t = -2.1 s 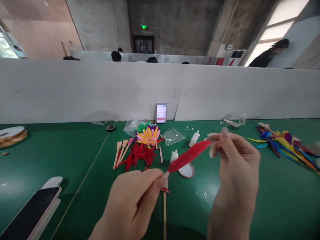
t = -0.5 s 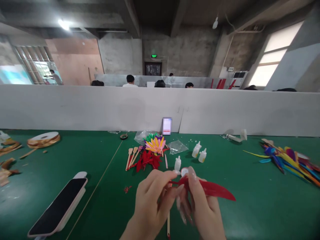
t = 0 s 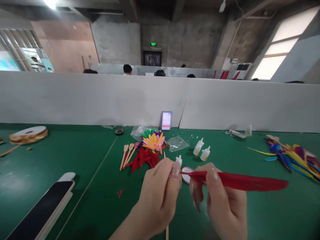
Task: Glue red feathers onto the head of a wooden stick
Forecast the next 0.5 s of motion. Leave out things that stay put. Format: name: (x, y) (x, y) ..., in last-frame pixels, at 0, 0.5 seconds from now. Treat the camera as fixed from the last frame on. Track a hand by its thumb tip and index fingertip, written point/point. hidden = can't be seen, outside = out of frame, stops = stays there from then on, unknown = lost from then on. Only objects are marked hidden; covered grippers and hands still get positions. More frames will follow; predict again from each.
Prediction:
long red feather: (235, 181) (226, 185)
left hand: (173, 170)/(179, 182) (181, 160)/(179, 174)
right hand: (205, 169)/(192, 181) (197, 171)/(189, 176)

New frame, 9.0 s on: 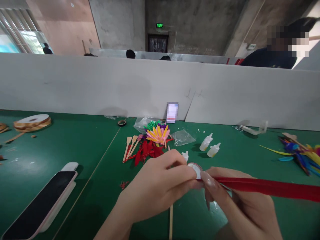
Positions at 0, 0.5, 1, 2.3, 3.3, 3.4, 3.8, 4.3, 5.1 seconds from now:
long red feather: (262, 187) (248, 168) (243, 163) (226, 184) (232, 202) stops
left hand: (195, 181)/(196, 183) (202, 193)/(203, 201) (203, 193)/(198, 209) (170, 158)/(178, 153) (171, 160)/(186, 142) (170, 159)/(184, 142) (179, 160)/(186, 141) (169, 158)/(184, 140) (170, 158)/(185, 139)
right hand: (205, 182)/(198, 189) (215, 184)/(212, 201) (218, 186)/(210, 201) (197, 161)/(189, 182) (200, 166)/(195, 192) (199, 167)/(195, 193) (204, 163)/(195, 191) stops

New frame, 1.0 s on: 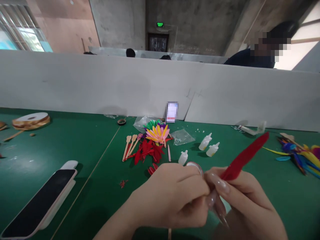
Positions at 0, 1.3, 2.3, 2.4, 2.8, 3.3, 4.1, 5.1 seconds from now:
long red feather: (241, 161) (224, 181) (230, 198) (230, 198) (231, 195) (231, 196) (230, 196) hidden
left hand: (202, 190)/(198, 206) (170, 156)/(178, 151) (171, 158)/(186, 141) (170, 157)/(184, 141) (179, 158)/(186, 139) (169, 156)/(184, 138) (170, 157)/(185, 138) (169, 151)/(178, 136)
right hand: (217, 183)/(209, 198) (197, 159)/(189, 179) (199, 164)/(195, 189) (198, 165)/(194, 190) (204, 161)/(195, 189) stops

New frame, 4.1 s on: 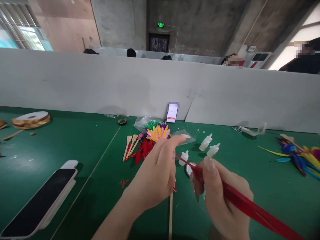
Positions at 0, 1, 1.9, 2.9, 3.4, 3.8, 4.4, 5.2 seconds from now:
long red feather: (235, 197) hidden (230, 202) (226, 208) (215, 204) (198, 208) (227, 218) hidden
left hand: (173, 157)/(188, 138) (172, 151)/(181, 136) (183, 149)/(177, 163) (181, 171)/(184, 189) (180, 152)/(175, 175) (164, 154)/(169, 171) (132, 173)/(129, 178) unknown

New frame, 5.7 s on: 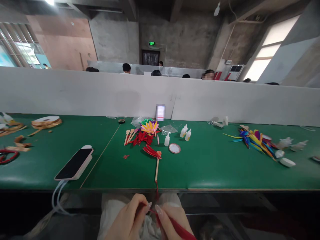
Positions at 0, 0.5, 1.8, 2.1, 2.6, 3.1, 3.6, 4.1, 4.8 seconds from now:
long red feather: (175, 225) (175, 209) (177, 200) (179, 200) (180, 197) (185, 195) (182, 186) (174, 153) (178, 129)
left hand: (147, 204)/(147, 210) (144, 186)/(150, 191) (146, 179)/(151, 182) (147, 177)/(152, 183) (149, 177)/(154, 180) (155, 181)/(158, 184) (153, 185)/(157, 190) (156, 155)/(158, 161) (155, 137)/(164, 135)

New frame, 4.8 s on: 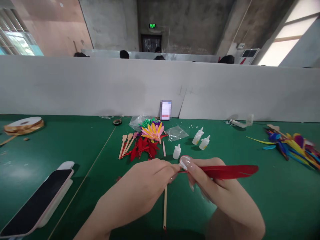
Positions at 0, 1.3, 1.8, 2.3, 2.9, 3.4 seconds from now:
long red feather: (220, 172) (209, 152) (192, 148) (197, 152) (213, 157) (199, 156)
left hand: (166, 181)/(183, 175) (167, 158)/(174, 147) (162, 157)/(169, 150) (158, 151)/(164, 146) (158, 153)/(166, 145) (157, 160)/(164, 156)
right hand: (184, 162)/(194, 187) (183, 145)/(186, 162) (173, 144)/(177, 161) (171, 146)/(175, 163) (180, 148)/(178, 163) (173, 149)/(179, 167)

